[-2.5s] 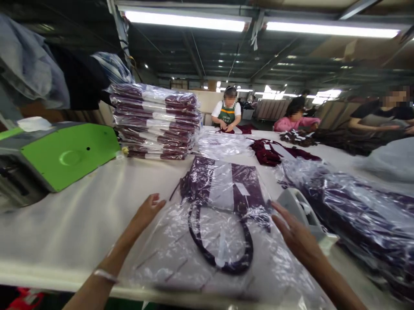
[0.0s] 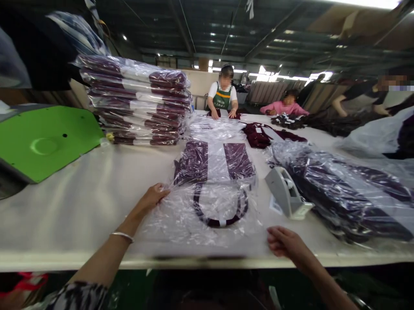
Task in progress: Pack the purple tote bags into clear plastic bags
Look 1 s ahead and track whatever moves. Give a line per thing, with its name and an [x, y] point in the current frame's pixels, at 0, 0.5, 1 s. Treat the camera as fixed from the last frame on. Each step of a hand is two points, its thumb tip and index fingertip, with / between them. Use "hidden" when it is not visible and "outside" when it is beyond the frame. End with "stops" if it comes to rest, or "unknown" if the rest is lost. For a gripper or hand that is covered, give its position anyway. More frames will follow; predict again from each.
left hand: [173, 190]/[169, 188] [163, 213]/[158, 214] [155, 217]/[153, 220]
right hand: [271, 229]/[273, 233] [259, 212]/[255, 203] [306, 242]/[304, 232]

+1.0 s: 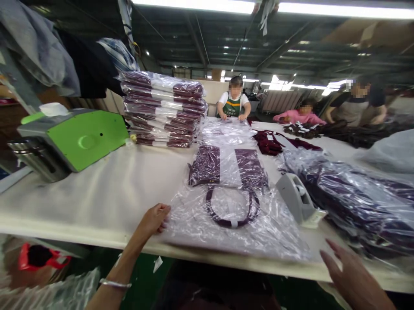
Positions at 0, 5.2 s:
left hand: [171, 207]/[167, 212] [213, 222]/[206, 203]

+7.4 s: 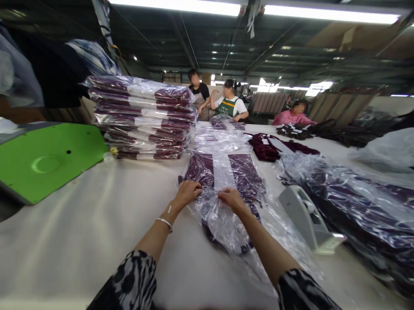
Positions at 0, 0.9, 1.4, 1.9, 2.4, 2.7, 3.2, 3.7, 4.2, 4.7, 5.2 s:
purple tote bag in clear plastic bag: [224, 191] [223, 195] [225, 195] [226, 196] [225, 195] [224, 193] [226, 197] [210, 192] [207, 198] [202, 186] [206, 187]
left hand: [200, 189]/[201, 188] [213, 196]/[216, 193] [215, 195]/[216, 192] [214, 197]/[217, 193] [214, 198]/[217, 194] [213, 198]/[216, 194] [193, 201]/[185, 191] [180, 182]/[173, 171] [199, 241]/[204, 236] [186, 219]/[191, 221] [189, 188]/[194, 180]
right hand: [218, 192]/[221, 192] [341, 219]/[337, 218] [330, 220]/[328, 223] unknown

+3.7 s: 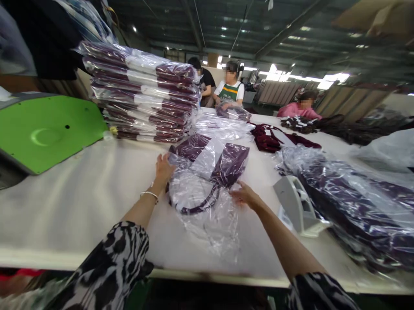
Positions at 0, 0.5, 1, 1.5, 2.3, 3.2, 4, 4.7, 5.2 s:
purple tote bag in clear plastic bag: [207, 177] [204, 181] [199, 170] [202, 171] [204, 171] [199, 171] [200, 171] stops
left hand: [178, 164]/[172, 154] [193, 218]/[199, 214] [183, 197]/[187, 200] [187, 171]/[192, 164] [196, 166]/[195, 163] [196, 181]/[198, 175] [195, 181]/[197, 173] [197, 186]/[198, 174] [197, 185]/[199, 174]
right hand: [229, 192]/[233, 182] [236, 255]/[219, 252] [209, 169]/[208, 174] [203, 169]/[204, 171] [201, 172]/[204, 171] [321, 202]/[318, 203] [331, 229]/[335, 237] [195, 175]/[201, 177] [201, 171]/[206, 164]

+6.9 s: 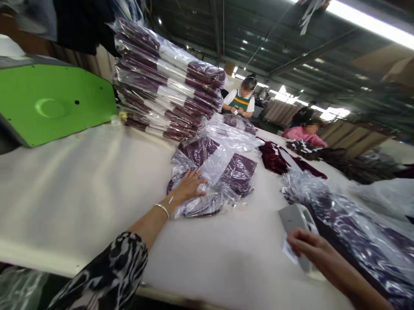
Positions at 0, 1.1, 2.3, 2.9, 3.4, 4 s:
left hand: [203, 194]/[207, 182] [205, 196]/[208, 182] [205, 197]/[205, 178] [206, 196]/[205, 178] [195, 173]/[197, 164] [160, 164]/[174, 159]
right hand: [288, 241]/[295, 251] [211, 172]/[206, 169] [221, 172]/[208, 170] [197, 160]/[200, 153] [197, 161]/[201, 154] [250, 196]/[237, 188]

